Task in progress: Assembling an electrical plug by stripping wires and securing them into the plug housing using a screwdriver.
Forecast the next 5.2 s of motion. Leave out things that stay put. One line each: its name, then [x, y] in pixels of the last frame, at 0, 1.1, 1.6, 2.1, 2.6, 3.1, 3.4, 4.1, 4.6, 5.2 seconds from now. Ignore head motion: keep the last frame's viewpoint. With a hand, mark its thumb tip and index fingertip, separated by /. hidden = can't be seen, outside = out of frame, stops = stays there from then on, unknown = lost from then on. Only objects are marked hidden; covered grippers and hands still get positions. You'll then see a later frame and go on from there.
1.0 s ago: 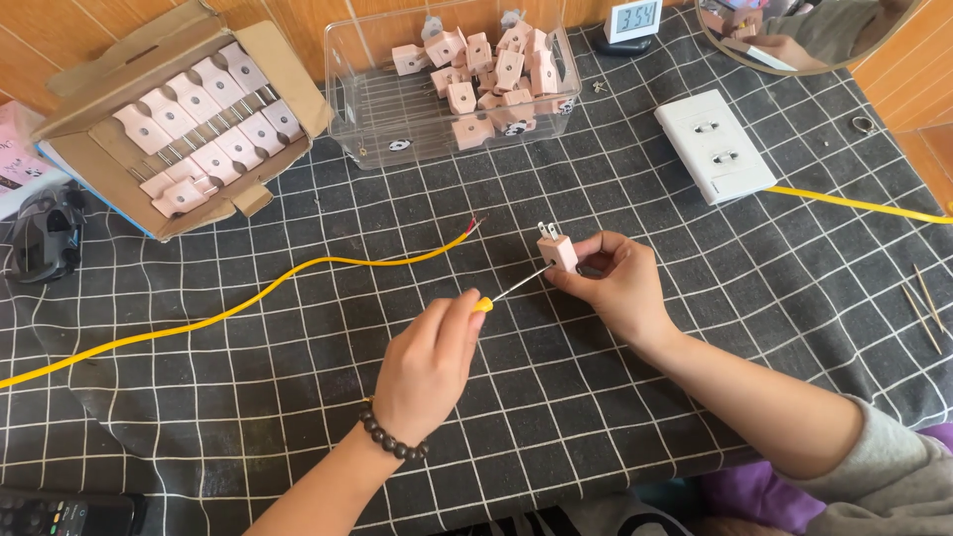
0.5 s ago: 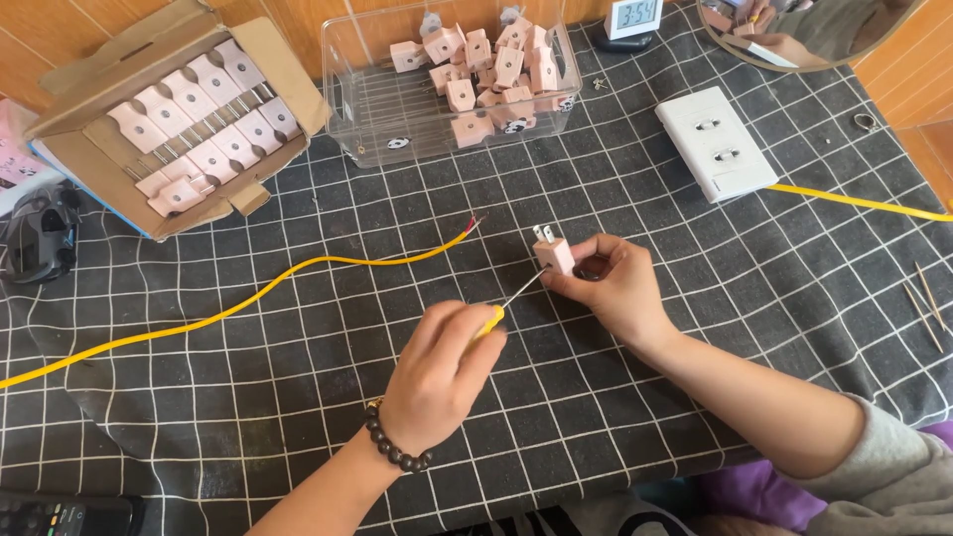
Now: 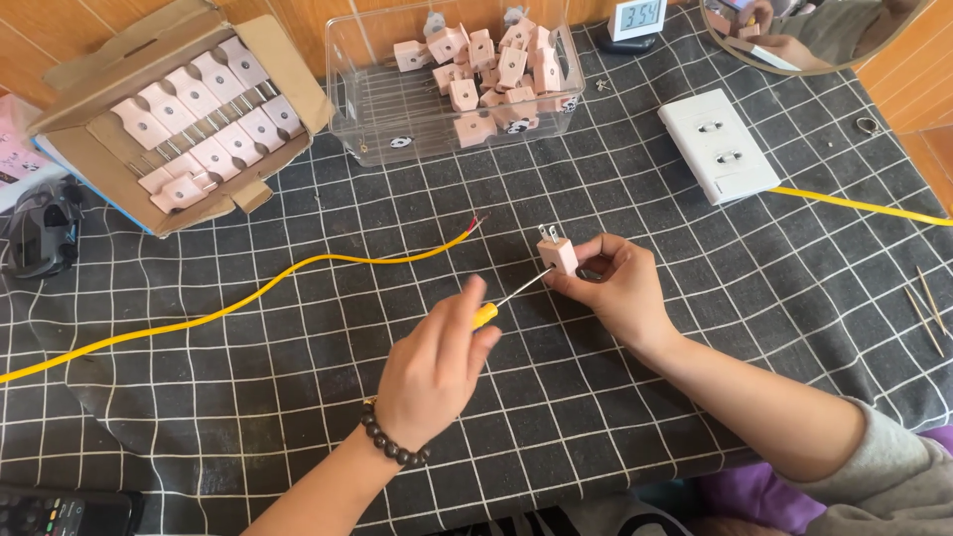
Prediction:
pink two-prong plug: [557, 253] [562, 247] [571, 240] [551, 255] [574, 220] [567, 236] [571, 254] [569, 267] [585, 235] [578, 245]
yellow-handled screwdriver: [488, 311] [502, 313] [491, 300] [487, 304] [495, 306] [499, 321] [490, 319] [500, 319] [468, 306] [503, 328]
left hand: [499, 332]/[478, 283] [510, 338]/[503, 307] [495, 316]/[491, 279] [478, 314]/[506, 309] [498, 320]/[515, 305] [486, 318]/[524, 341] [481, 320]/[510, 334] [500, 322]/[521, 325] [490, 316]/[478, 281] [498, 334]/[533, 315]
right hand: [546, 278]/[567, 266] [555, 270]/[571, 251] [561, 262]/[583, 249] [549, 285]/[563, 262] [566, 239]/[571, 220] [551, 264]/[562, 236] [562, 272]/[580, 258] [560, 285]/[585, 271] [561, 260]/[583, 239] [564, 276]/[592, 251]

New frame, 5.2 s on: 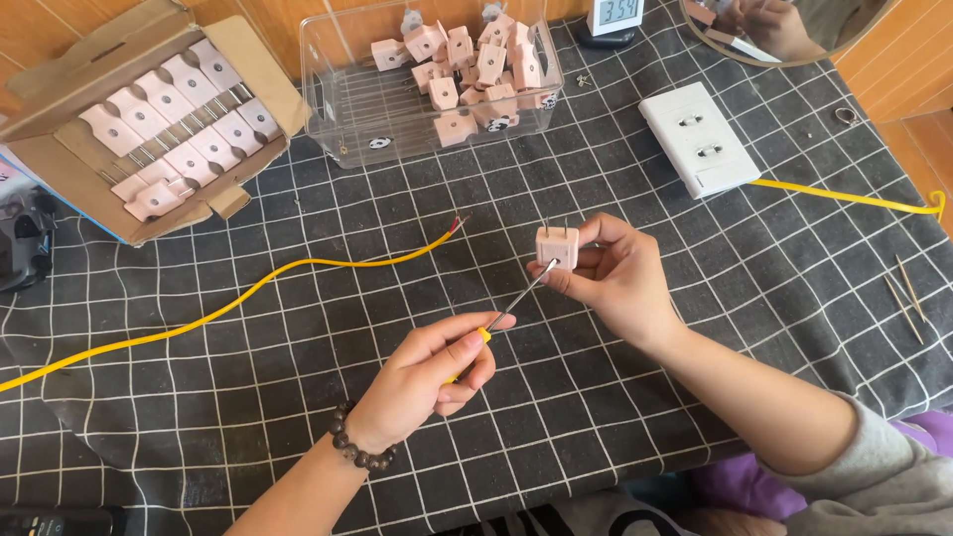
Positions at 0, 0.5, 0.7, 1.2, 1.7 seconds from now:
pink two-prong plug: [557, 247] [542, 257] [561, 234] [503, 299] [273, 170]
yellow-handled screwdriver: [484, 333] [473, 321] [456, 300] [451, 319] [457, 315]
left hand: [478, 341]/[513, 320] [473, 330]/[500, 319] [455, 306]/[478, 302] [491, 326]/[485, 295] [249, 186]/[252, 163]
right hand: [544, 279]/[571, 253] [534, 288]/[558, 264] [542, 258]/[565, 239] [504, 325]/[495, 301] [495, 398]/[457, 333]

